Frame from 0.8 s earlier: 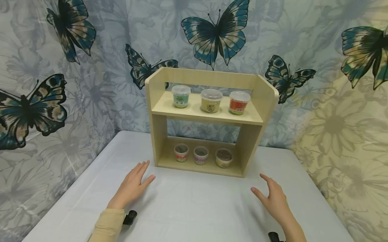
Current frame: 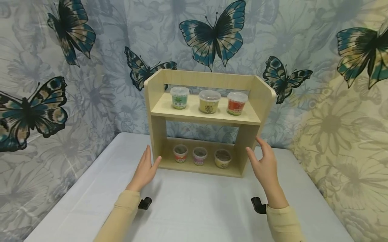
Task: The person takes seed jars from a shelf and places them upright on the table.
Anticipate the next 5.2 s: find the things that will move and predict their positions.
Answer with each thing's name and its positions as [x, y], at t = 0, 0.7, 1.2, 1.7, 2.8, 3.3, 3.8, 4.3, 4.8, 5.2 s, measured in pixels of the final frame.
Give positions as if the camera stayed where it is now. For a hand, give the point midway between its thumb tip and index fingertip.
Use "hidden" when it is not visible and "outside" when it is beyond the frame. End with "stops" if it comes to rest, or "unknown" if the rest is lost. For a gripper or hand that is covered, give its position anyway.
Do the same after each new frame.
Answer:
red-label seed jar: [236, 104] [236, 104] [236, 104] [236, 104] [237, 104] [243, 104] [218, 127] [195, 151] [179, 163] [176, 170]
left hand: [159, 152] [159, 140] [158, 139] stops
right hand: [257, 143] [256, 121] [253, 111] [249, 102] [246, 99] [251, 102] [227, 128] [202, 149] [185, 162] [182, 169]

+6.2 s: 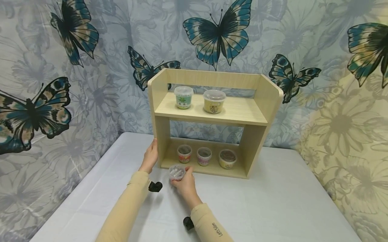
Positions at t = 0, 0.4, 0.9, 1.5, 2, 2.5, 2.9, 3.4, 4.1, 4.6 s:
right hand: [183, 176] [185, 175] [197, 143] [221, 112] [227, 102] [223, 97] [223, 98] [222, 98] [229, 94] [227, 100]

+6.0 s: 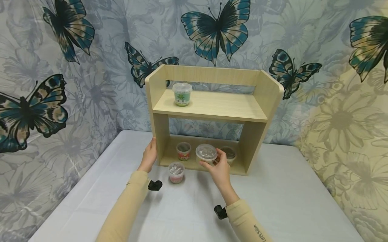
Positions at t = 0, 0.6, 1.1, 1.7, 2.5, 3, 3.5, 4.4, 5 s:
wide yellow-label seed jar: [206, 155] [202, 168] [201, 172] stops
right hand: [214, 156] [209, 168] [208, 171] [207, 176] [208, 174] [208, 153] [207, 113] [195, 91] [191, 88]

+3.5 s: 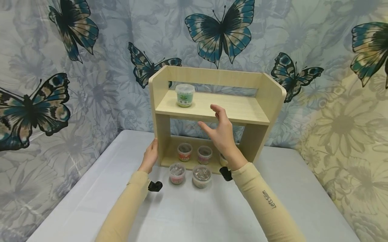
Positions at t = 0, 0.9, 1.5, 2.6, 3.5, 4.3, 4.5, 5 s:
green-label seed jar: [185, 95] [185, 95] [185, 96] [186, 94] [194, 118] [221, 153] [224, 157] [228, 168]
right hand: [210, 114] [198, 93] [194, 90] [194, 88] [206, 115] [231, 152] [235, 157] [237, 166]

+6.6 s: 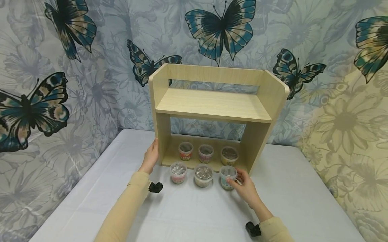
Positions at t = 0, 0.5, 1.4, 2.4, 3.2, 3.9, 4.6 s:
right hand: [236, 175] [237, 176] [237, 177] [242, 172] [242, 155] [238, 153] [237, 154]

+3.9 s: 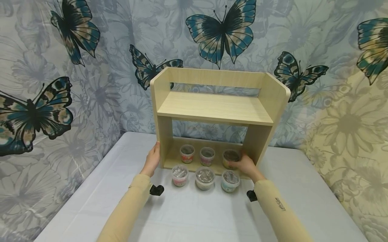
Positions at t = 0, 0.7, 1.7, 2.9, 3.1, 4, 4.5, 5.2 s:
wide yellow-label seed jar: [231, 159] [231, 159] [233, 154] [215, 169] [206, 175] [181, 193] [177, 195] [176, 197]
right hand: [239, 156] [239, 157] [241, 153] [224, 167] [215, 173] [189, 191] [185, 193] [182, 195]

